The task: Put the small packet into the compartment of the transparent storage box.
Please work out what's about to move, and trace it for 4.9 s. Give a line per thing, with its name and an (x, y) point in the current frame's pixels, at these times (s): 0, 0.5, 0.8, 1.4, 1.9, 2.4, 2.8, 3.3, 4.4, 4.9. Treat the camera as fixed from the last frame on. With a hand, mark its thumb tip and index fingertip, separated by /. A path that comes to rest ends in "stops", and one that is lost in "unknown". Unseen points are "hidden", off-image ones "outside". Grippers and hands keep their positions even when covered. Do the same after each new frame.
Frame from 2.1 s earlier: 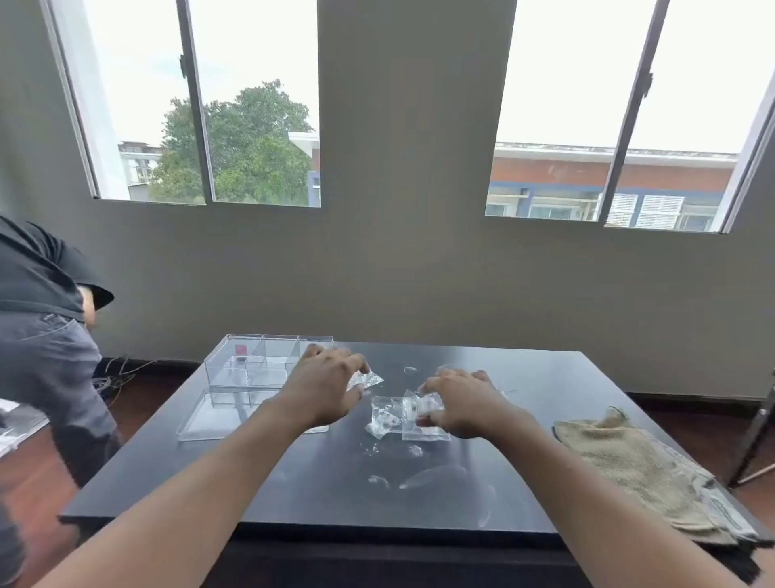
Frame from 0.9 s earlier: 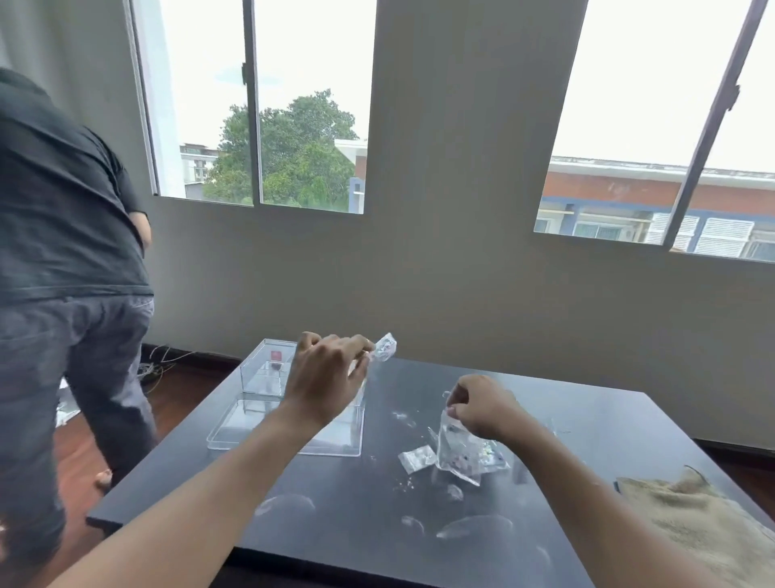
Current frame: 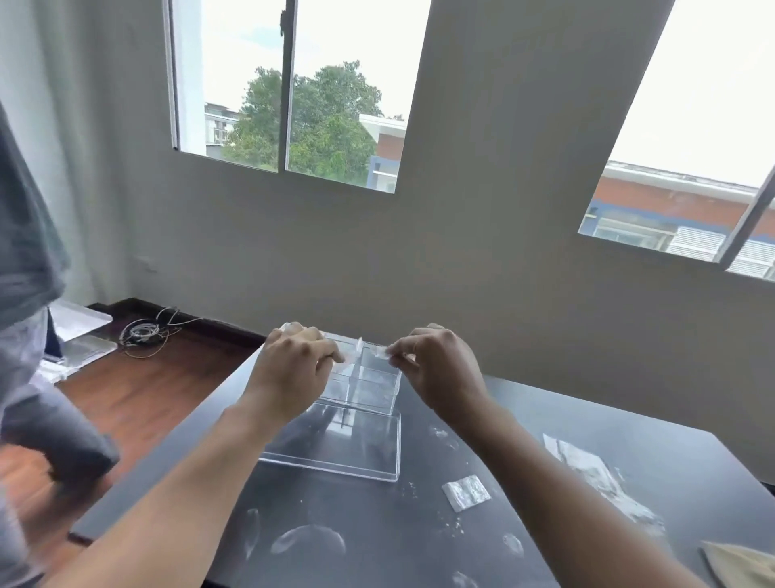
clear zip packet with small beads: (379, 361) (368, 383) (372, 390) (372, 390) (372, 390) (372, 390) (372, 390) (372, 390) hidden hidden
tiny square silvery packet: (466, 492) (466, 492) (466, 492) (466, 492) (466, 492) (471, 492) (412, 336) (323, 350) (338, 388) (334, 382)
clear zip packet with glittery beads: (536, 506) (536, 506) (536, 506) (536, 506) (529, 486) (527, 466) (506, 377) (394, 331) (370, 383) (367, 382)
left hand: (323, 354)/(337, 360) (339, 361)/(343, 376) (338, 365)/(328, 393) (355, 361)/(356, 368) (475, 503)/(485, 471) (476, 491)/(469, 481) (409, 342)/(402, 340) (347, 347)/(344, 351) (329, 354)/(314, 379) (327, 355)/(313, 377)
right hand: (390, 356)/(386, 352) (353, 406)/(359, 376) (361, 437)/(376, 396) (433, 385)/(422, 379) (517, 491)/(498, 416) (518, 450)/(513, 419) (506, 362)/(507, 360) (404, 335)/(401, 327) (358, 380)/(365, 376) (360, 397)/(358, 377)

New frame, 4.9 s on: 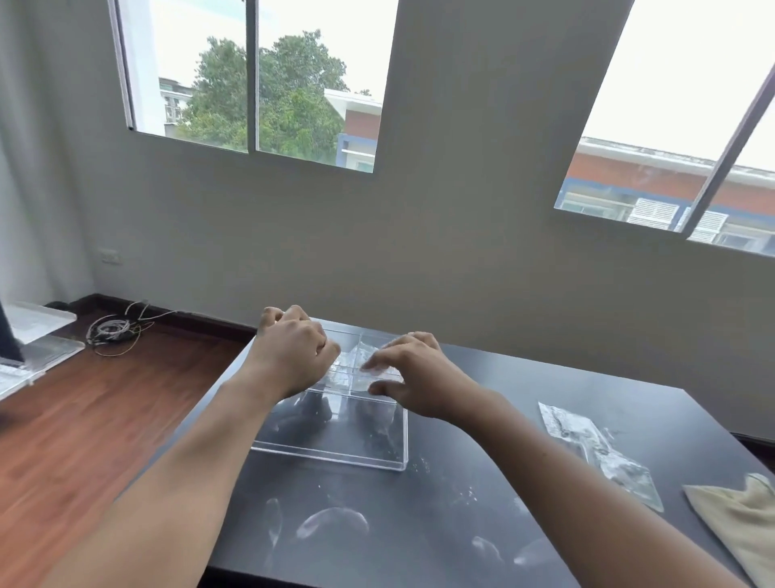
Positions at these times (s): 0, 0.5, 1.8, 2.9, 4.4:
clear zip packet with pale contents: (572, 427) (572, 427) (596, 447) (307, 280) (287, 324)
clear zip packet with white contents: (628, 476) (628, 476) (714, 456) (455, 301) (311, 323)
left hand: (330, 341)/(315, 364) (442, 350)/(433, 356) (588, 417)/(576, 412) (284, 274)/(301, 276) (260, 300)/(260, 325)
right hand: (367, 380)/(362, 361) (518, 387)/(508, 366) (662, 449)/(675, 454) (432, 346)/(444, 309) (306, 336)/(299, 335)

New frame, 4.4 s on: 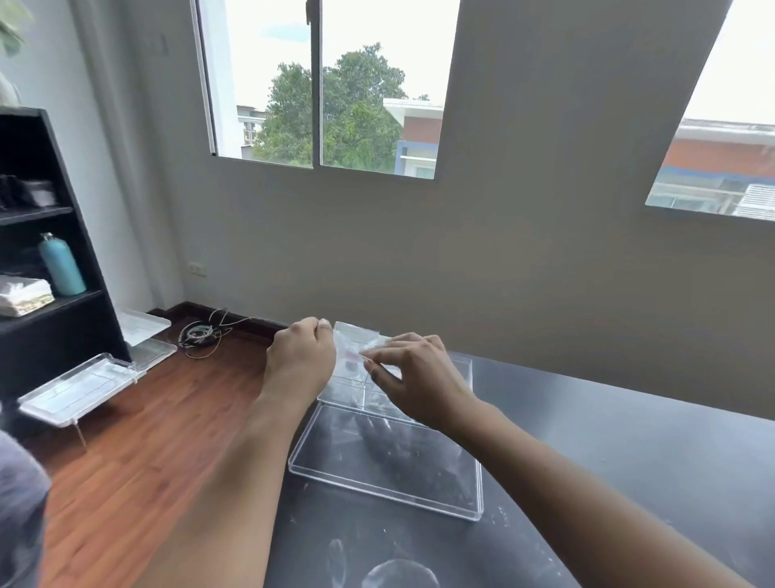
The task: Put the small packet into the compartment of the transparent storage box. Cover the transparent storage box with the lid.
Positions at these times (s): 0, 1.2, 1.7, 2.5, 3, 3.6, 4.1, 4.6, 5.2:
clear zip packet with pale contents: (349, 347) (352, 347) (347, 350) (344, 368) (345, 380) (344, 386) (343, 393) stops
transparent box lid: (387, 458) (387, 458) (387, 458) (387, 458) (387, 458) (387, 458) (387, 458) (373, 459) (407, 362)
left hand: (322, 320)/(322, 345) (339, 340)/(340, 339) (331, 344)/(340, 330) (327, 351)/(353, 355) (326, 356)/(349, 364) (329, 360)/(347, 368) (342, 447)/(343, 434) (318, 480)/(313, 477) (347, 344)/(341, 370)
right hand: (367, 359)/(360, 357) (349, 368)/(351, 368) (352, 368)/(354, 338) (345, 383)/(358, 390) (344, 393)/(357, 386) (347, 387)/(346, 364) (424, 483)/(427, 476) (422, 495)/(433, 493) (471, 302)/(493, 355)

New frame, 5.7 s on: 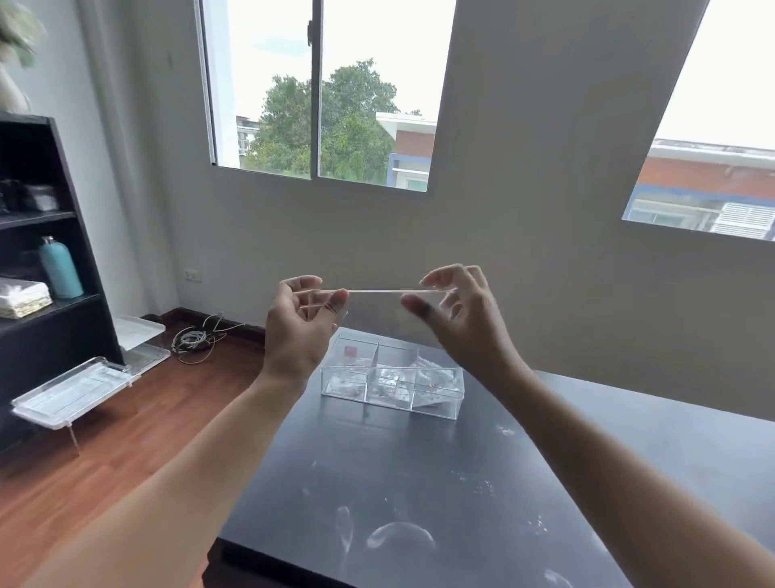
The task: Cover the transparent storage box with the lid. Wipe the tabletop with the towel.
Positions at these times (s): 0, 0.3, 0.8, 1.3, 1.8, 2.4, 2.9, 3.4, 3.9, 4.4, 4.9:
transparent box lid: (379, 295) (387, 324) (399, 349) (390, 353) (387, 349) stops
left hand: (346, 294)/(321, 284) (354, 295)/(339, 293) (362, 334)/(345, 311) (353, 333)/(345, 316) (352, 330)/(349, 315) (342, 333)/(348, 323) (367, 333)/(363, 328) (570, 383)/(569, 373) outside outside outside
right hand: (404, 301)/(423, 290) (422, 390)/(414, 305) (431, 394)/(416, 326) (414, 392)/(409, 333) (408, 385)/(407, 328) (392, 367)/(402, 330) (445, 342)/(454, 343) (610, 381)/(623, 393) outside outside outside

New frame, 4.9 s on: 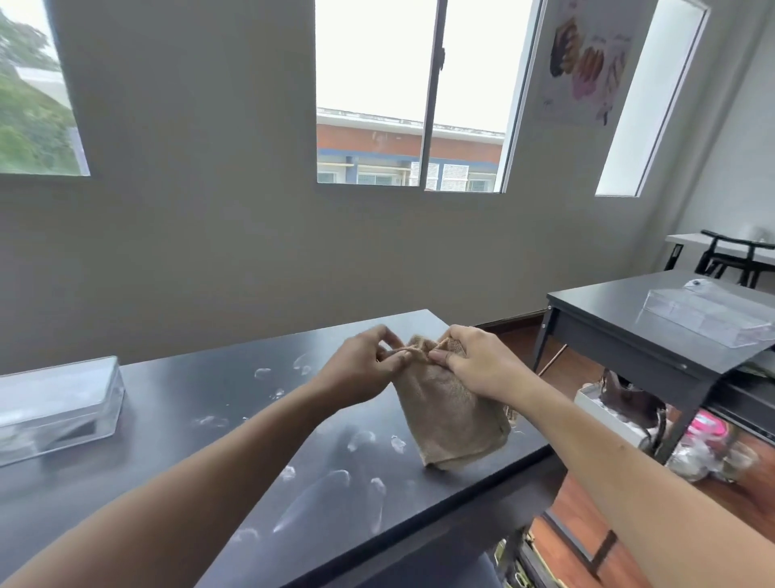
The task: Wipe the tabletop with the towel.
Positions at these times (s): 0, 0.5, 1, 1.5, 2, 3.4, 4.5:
beige towel: (448, 406) (339, 448) (287, 404) (196, 402) (334, 363) (239, 434) (326, 404)
left hand: (410, 351)/(400, 352) (325, 388)/(316, 390) (175, 392)/(181, 395) (175, 402)/(188, 389) (180, 404)/(191, 385) (186, 402)/(199, 381) (190, 406)/(203, 390)
right hand: (431, 354)/(439, 354) (352, 400)/(361, 354) (331, 394)/(336, 368) (245, 410)/(229, 383) (342, 359)/(339, 339) (316, 485)/(285, 446) (382, 382)/(372, 361)

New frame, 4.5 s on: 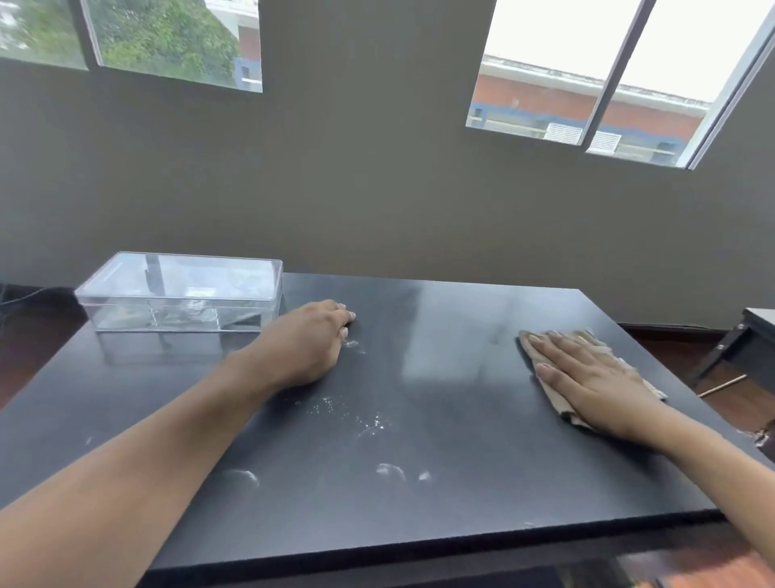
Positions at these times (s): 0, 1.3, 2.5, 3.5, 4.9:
beige towel: (587, 377) (414, 444) (567, 398) (475, 504) (177, 506)
left hand: (342, 326)/(351, 313) (178, 394)/(212, 378) (252, 400)/(281, 371) (209, 406)/(246, 396) (80, 410)/(120, 397)
right hand: (548, 359)/(529, 332) (362, 467)/(332, 414) (525, 390)/(509, 355) (436, 552)/(412, 479) outside/(95, 456)

